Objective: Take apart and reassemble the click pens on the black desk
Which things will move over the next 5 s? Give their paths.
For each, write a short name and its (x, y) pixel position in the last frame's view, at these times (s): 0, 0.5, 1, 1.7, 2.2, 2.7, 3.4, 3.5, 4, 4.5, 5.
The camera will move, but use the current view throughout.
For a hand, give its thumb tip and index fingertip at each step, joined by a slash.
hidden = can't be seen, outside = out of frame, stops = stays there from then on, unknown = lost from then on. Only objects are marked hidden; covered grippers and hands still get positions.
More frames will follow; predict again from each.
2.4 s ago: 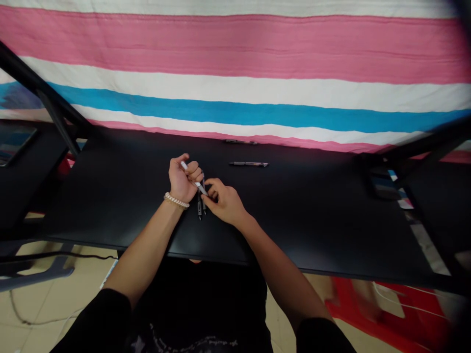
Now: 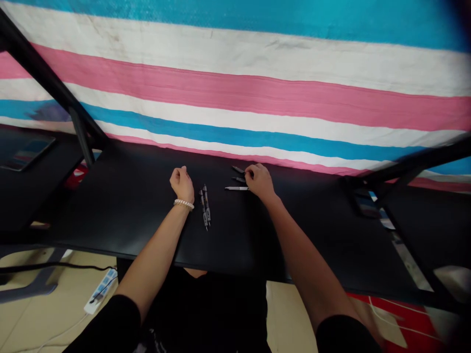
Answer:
black click pen with gray grip: (207, 205) (207, 205) (218, 197) (207, 184) (208, 182) (208, 180) (212, 183) (211, 183) (209, 182) (201, 188) (200, 189)
right hand: (248, 174)/(244, 174) (216, 203)/(217, 197) (214, 210)/(212, 209) (213, 192)/(209, 194) (214, 191)/(214, 186) (216, 189)/(215, 185) (217, 190)/(217, 188) (218, 189)/(216, 188) (216, 190)/(215, 188) (207, 196)/(208, 210) (204, 200)/(206, 213)

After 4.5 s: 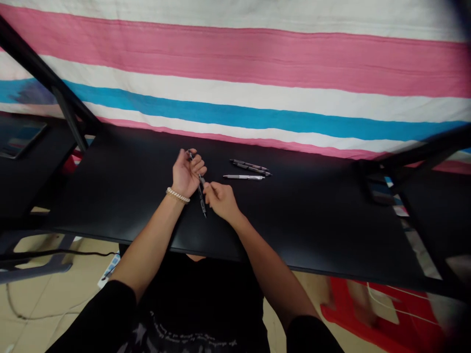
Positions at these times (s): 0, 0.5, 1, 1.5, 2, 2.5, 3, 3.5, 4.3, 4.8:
black click pen with gray grip: (198, 174) (197, 174) (198, 175) (248, 193) (244, 184) stops
black click pen with gray grip: (202, 200) (202, 200) (202, 200) (202, 200) (200, 194) (210, 189) (212, 191) (215, 188) stops
left hand: (188, 146)/(193, 153) (183, 146)/(192, 152) (182, 144)/(191, 156) (176, 151)/(178, 156) (191, 155)/(190, 156) (216, 168)/(217, 170) (211, 162)/(211, 162) (207, 160)/(209, 159) (213, 163)/(214, 161) (210, 161)/(211, 159)
right hand: (204, 182)/(206, 196) (201, 187)/(204, 200) (205, 182)/(205, 196) (241, 196)/(232, 203) (202, 202)/(201, 204) (211, 197)/(205, 199) (214, 198)/(215, 190) (218, 197)/(221, 188) (223, 197)/(222, 193) (219, 196)/(222, 190)

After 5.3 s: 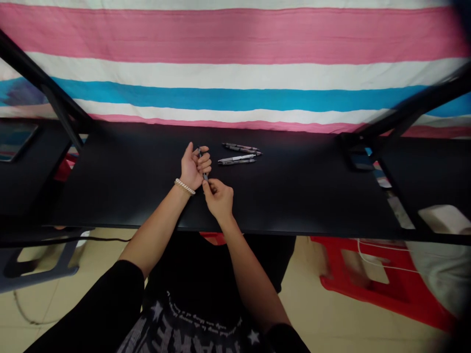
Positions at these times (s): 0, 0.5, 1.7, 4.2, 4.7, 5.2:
white click pen: (237, 158) (237, 158) (241, 156) (184, 192) stops
black click pen with gray grip: (203, 170) (207, 170) (248, 162) hidden hidden hidden
black smartphone: (361, 159) (361, 159) (361, 159) hidden hidden (364, 150)
left hand: (198, 142)/(206, 149) (199, 142)/(211, 147) (244, 175)/(239, 144) (179, 195)/(175, 182) stops
right hand: (205, 180)/(204, 186) (206, 180)/(206, 184) (245, 173)/(243, 168) unknown

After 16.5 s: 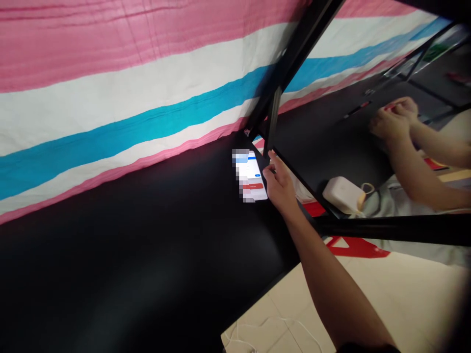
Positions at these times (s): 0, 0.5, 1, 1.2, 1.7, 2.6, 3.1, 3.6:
white click pen: hidden hidden hidden outside (27, 295) (27, 297) (49, 280) (31, 296)
black smartphone: (250, 176) (248, 175) (243, 177) (241, 180) (230, 201) stops
right hand: (264, 170)/(266, 153) (259, 172)/(266, 152) (235, 191)/(262, 168) (234, 194)/(261, 170) (71, 319)/(64, 283) (45, 295)/(12, 282) (59, 287)/(35, 265) outside/(2, 282)

